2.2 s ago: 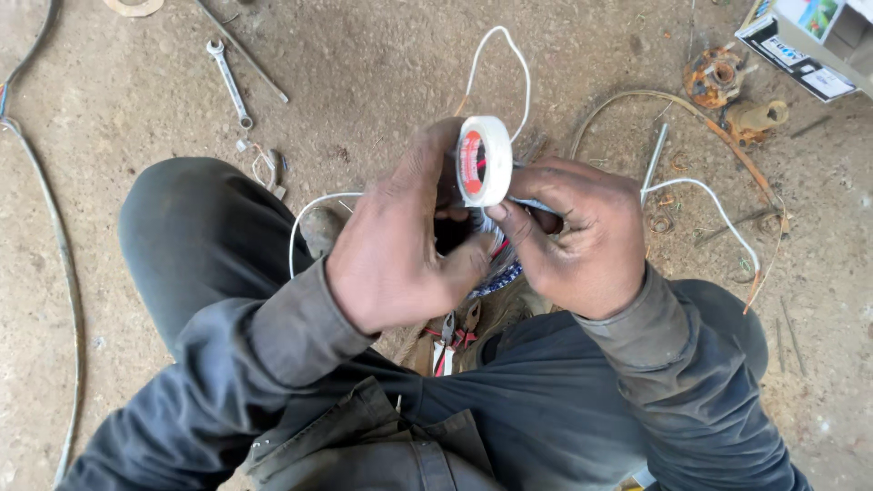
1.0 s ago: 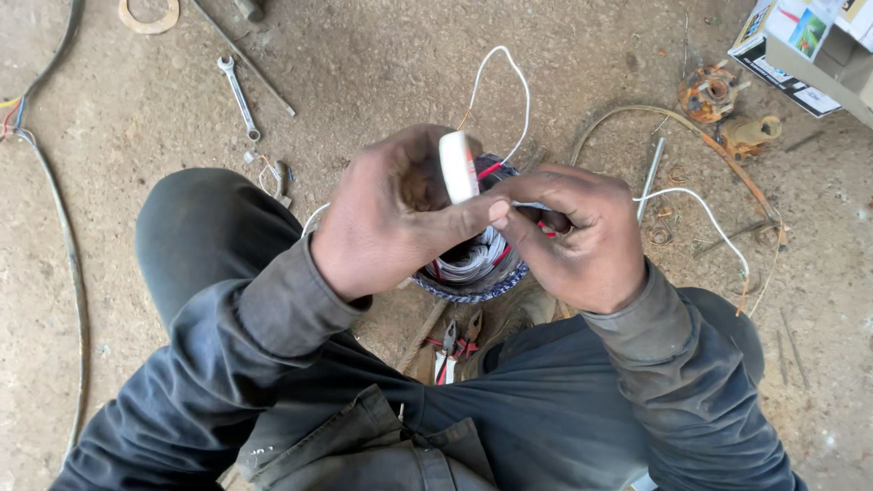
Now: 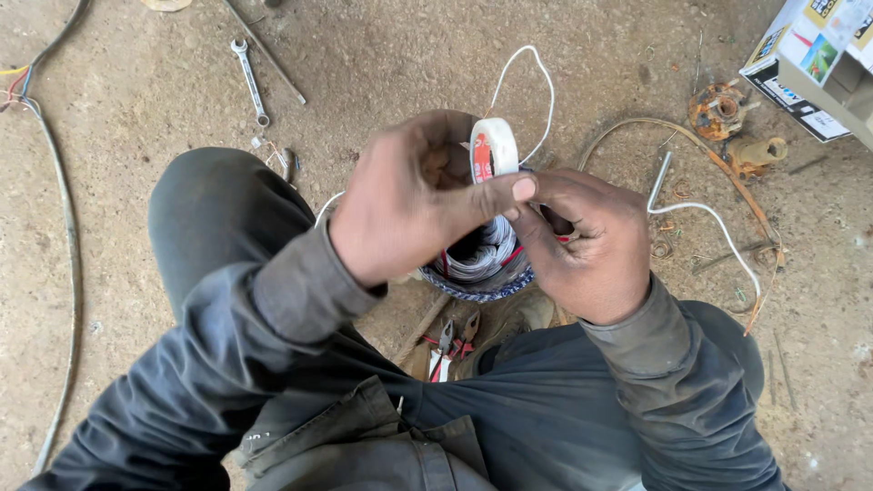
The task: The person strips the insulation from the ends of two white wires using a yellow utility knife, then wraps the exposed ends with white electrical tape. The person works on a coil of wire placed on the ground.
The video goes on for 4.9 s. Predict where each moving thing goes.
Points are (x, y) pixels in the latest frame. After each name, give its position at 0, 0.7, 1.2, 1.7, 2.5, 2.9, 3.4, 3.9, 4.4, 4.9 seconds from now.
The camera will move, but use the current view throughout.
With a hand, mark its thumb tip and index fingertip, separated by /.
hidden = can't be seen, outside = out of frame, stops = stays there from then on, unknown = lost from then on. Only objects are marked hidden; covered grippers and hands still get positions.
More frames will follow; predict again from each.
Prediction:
roll of white electrical tape: (492, 153) (480, 171) (476, 161) (471, 251) (450, 178) (467, 181) (461, 158) (485, 203) (464, 161) (484, 244)
spliced white wire: (524, 199) (496, 206) (509, 208) (501, 202) (499, 195) (485, 213) (499, 205) (498, 197) stops
left hand: (508, 201)/(495, 139) (479, 227)/(469, 152) (493, 215)/(487, 174) (468, 272)/(487, 231) (493, 228)/(480, 149) (478, 231)/(447, 166) (486, 201)/(484, 157) (502, 281)/(483, 212) (496, 199)/(483, 136) (508, 282)/(479, 196)
right hand: (515, 203)/(514, 185) (513, 209)/(512, 194) (508, 215)/(508, 196) (503, 209)/(504, 196) (506, 196)/(507, 185) (500, 219)/(502, 203) (502, 208)/(498, 189) (507, 202)/(504, 188) stops

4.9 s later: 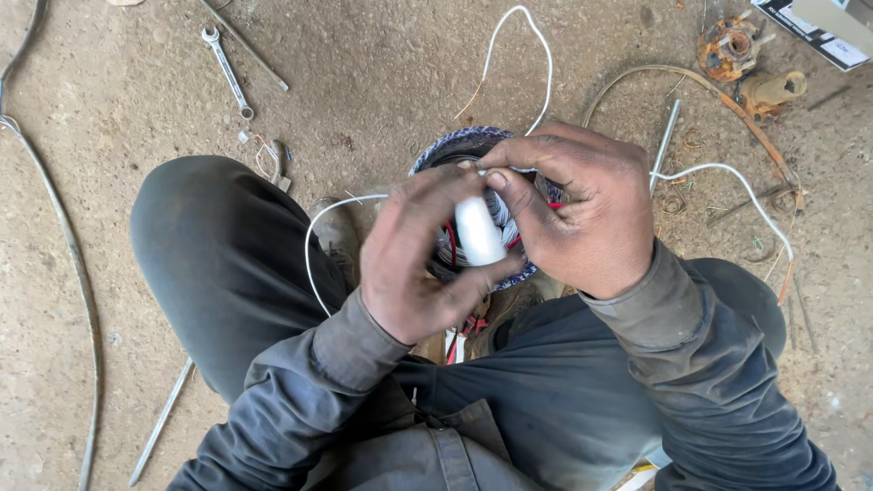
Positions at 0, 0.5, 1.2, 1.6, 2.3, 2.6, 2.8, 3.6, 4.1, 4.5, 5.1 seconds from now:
roll of white electrical tape: (477, 229) (443, 146) (471, 180) (451, 153) (459, 166) (488, 235) (488, 252) (486, 241) (471, 231) (481, 214) (491, 270)
spliced white wire: (486, 172) (480, 185) (495, 184) (485, 192) (481, 204) (489, 200) (494, 205) (494, 209) (497, 221) (499, 231) (514, 222)
left hand: (506, 266)/(467, 180) (470, 193)/(380, 81) (485, 224)/(465, 177) (467, 202)/(447, 169) (450, 246)/(448, 198) (456, 246)/(456, 206) (459, 243)/(456, 212) (461, 246)/(457, 220) (466, 252)/(462, 227) (483, 263)/(458, 232) (469, 233)/(467, 243)
right hand: (497, 177)/(492, 160) (493, 185)/(490, 167) (506, 184)/(503, 168) (501, 191)/(500, 176) (494, 205)/(478, 179) (521, 237)/(500, 226) (499, 275)/(523, 223) (508, 248)/(518, 238) (504, 272)/(468, 239) (516, 237)/(519, 220) (535, 264)/(511, 250)

